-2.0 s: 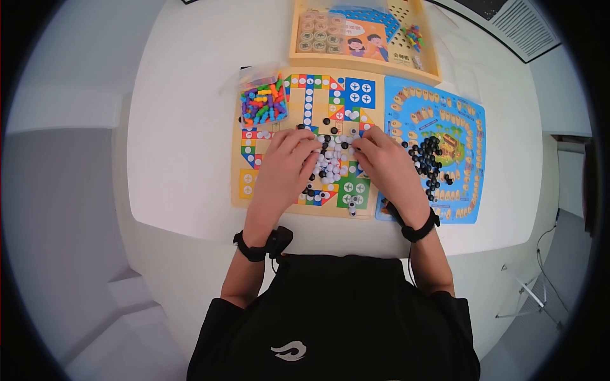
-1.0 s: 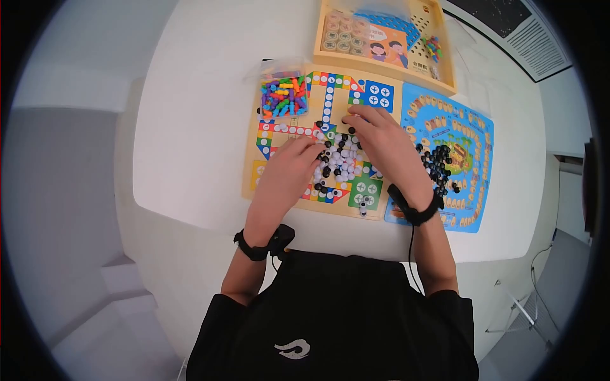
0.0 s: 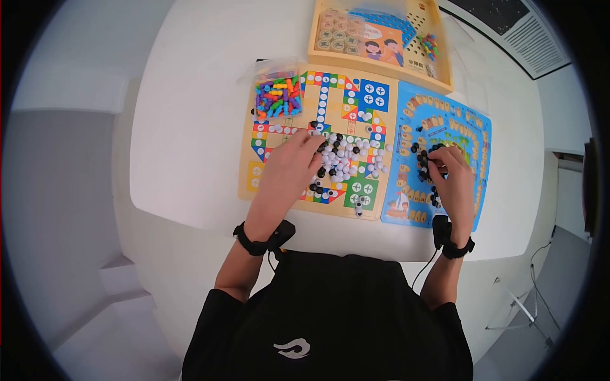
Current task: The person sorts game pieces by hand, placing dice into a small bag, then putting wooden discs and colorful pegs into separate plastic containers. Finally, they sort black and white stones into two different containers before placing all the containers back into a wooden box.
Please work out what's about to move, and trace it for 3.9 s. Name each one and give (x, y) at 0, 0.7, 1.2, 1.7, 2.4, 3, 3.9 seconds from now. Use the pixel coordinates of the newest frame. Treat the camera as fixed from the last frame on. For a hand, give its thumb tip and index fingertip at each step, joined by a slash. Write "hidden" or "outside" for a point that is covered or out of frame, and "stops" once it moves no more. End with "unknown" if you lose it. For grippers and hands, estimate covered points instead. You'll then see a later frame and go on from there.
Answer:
black stone: (321, 148) (316, 149) (404, 147) hidden hidden hidden hidden
black stone: hidden hidden hidden hidden (314, 161) (319, 165) (426, 166)
left hand: (317, 155)/(319, 142) (315, 153)/(315, 145) (404, 150)/(403, 141) (341, 154)/(347, 142) (316, 195)/(315, 179) (318, 191)/(316, 180) (356, 157)/(357, 151)
right hand: (431, 165)/(433, 157) (402, 157)/(404, 142) (430, 179)/(433, 168) (421, 183)/(423, 172) (329, 183)/(321, 172) (330, 182)/(327, 175) (430, 169)/(427, 161)

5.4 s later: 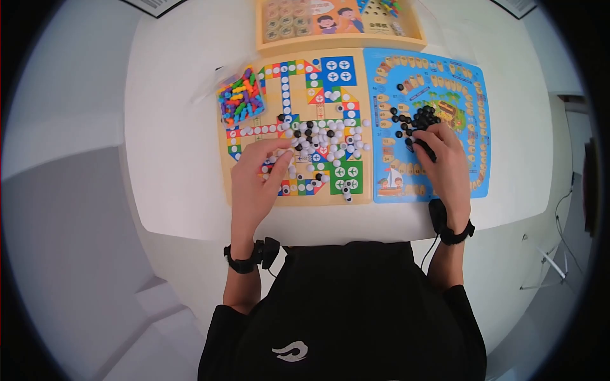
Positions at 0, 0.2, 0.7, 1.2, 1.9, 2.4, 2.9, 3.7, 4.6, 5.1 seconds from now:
black stone: hidden hidden (288, 155) (288, 155) (405, 117) hidden hidden hidden hidden hidden
black stone: (331, 134) (331, 134) (331, 134) (331, 135) (427, 118) hidden hidden hidden hidden hidden
black stone: hidden hidden hidden hidden hidden (303, 126) (308, 126) (414, 116) hidden hidden
black stone: hidden hidden hidden hidden hidden hidden hidden hidden (298, 146) (274, 133)
left hand: (287, 156)/(286, 145) (291, 175)/(288, 161) (284, 164)/(280, 154) (288, 159)/(284, 152) (404, 127)/(401, 119) (306, 147)/(302, 134) (299, 153)/(292, 136) (297, 140)/(291, 134) (292, 149)/(293, 143) (273, 137)/(267, 128)
right hand: (419, 146)/(420, 136) (415, 147)/(417, 137) (373, 151)/(375, 142) (331, 141)/(330, 132) (428, 121)/(428, 114) (338, 131)/(335, 116) (313, 132)/(310, 122) (413, 119)/(415, 113) (322, 144)/(320, 137) (305, 149)/(303, 140)

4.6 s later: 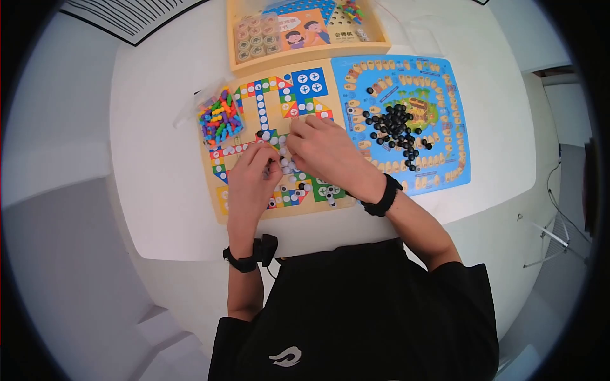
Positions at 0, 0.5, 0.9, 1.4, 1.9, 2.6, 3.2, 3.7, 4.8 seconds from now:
black stone: (278, 159) (254, 149) (317, 119) hidden hidden hidden hidden hidden hidden
black stone: (301, 187) (301, 187) (301, 187) (301, 186) (302, 186) (331, 161) (412, 129) hidden hidden
black stone: hidden hidden hidden hidden (258, 181) (262, 177) (255, 176) (339, 133) hidden
left hand: (273, 163)/(273, 156) (253, 153)/(247, 145) (311, 122)/(308, 110) (369, 112)/(372, 105) (253, 195)/(248, 182) (262, 183)/(260, 174) (260, 180)/(256, 169) (335, 138)/(331, 127) (231, 186)/(233, 177)
right hand: (300, 154)/(298, 148) (286, 161)/(283, 153) (321, 156)/(319, 151) (422, 140)/(422, 129) (315, 197)/(309, 186) (334, 163)/(329, 158) (413, 132)/(413, 123) (413, 134)/(414, 125) (267, 186)/(263, 179)

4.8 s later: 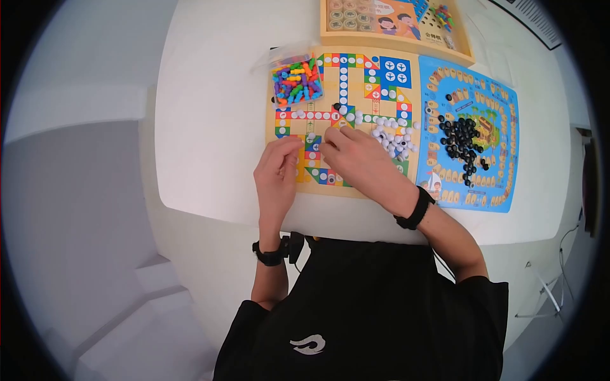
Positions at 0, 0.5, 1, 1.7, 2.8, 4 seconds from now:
black stone: (322, 152) (395, 136) (459, 130) hidden hidden hidden
black stone: (336, 106) (336, 106) (336, 106) (350, 104) (447, 119) hidden
left hand: (294, 151)/(300, 143) (311, 155)/(316, 147) (364, 150)/(349, 114) (345, 103)/(353, 97) (447, 116)/(447, 109) (339, 173)/(325, 131)
right hand: (333, 161)/(331, 152) (402, 141)/(404, 132) (462, 136)/(465, 129) (476, 153)/(480, 148) (491, 160)/(494, 155) (425, 185)/(424, 174)

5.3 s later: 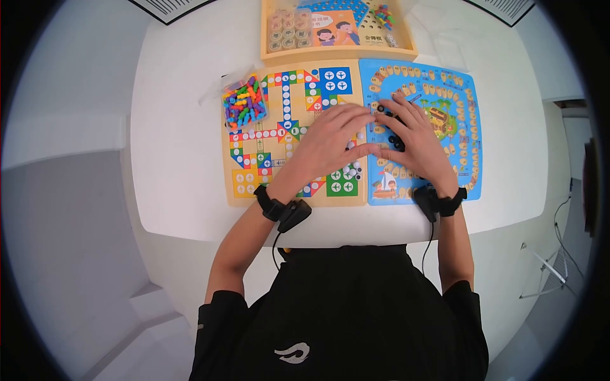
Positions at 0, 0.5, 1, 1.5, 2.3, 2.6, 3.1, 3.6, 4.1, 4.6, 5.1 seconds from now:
pile of white stones: (345, 150) (336, 143) (347, 137) (338, 141) stops
pile of black stones: (400, 131) (410, 138) (400, 134) (406, 139) (405, 139) (408, 144) (401, 150) (400, 149) (406, 142) stops
left hand: (375, 149)/(370, 117) (349, 196)/(327, 138) (366, 155)/(356, 113) (347, 182)/(341, 138) (358, 159)/(357, 147) (357, 173)/(351, 138) (356, 156)/(357, 145) (363, 161)/(357, 129) (351, 157)/(346, 129) (357, 154)/(354, 145) (356, 154)/(355, 137)
right hand: (378, 153)/(378, 117) (410, 174)/(430, 132) (376, 147)/(377, 119) (407, 172)/(415, 135) (388, 162)/(386, 150) (403, 165)/(415, 128) (382, 173)/(386, 144) (380, 167)/(383, 131) (418, 136)/(428, 109) (389, 154)/(390, 145) (390, 144)/(394, 118)

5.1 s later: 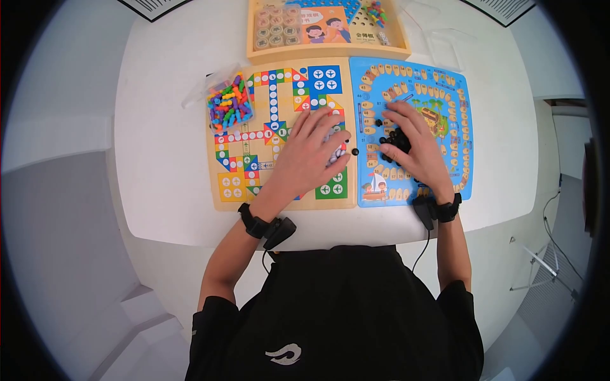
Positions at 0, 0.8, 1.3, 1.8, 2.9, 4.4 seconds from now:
clear plastic bag: (425, 26) (425, 26) (425, 26) (425, 26) (425, 26) (341, 75)
left hand: (346, 155)/(345, 139) (340, 156)/(341, 145) (346, 176)/(349, 138) (335, 191)/(334, 162) (276, 145)/(275, 137) (279, 143)/(275, 135)
right hand: (381, 146)/(386, 119) (391, 158)/(395, 148) (378, 180)/(379, 144) (387, 241)/(390, 218) (463, 107)/(461, 100) (348, 104)/(347, 91)

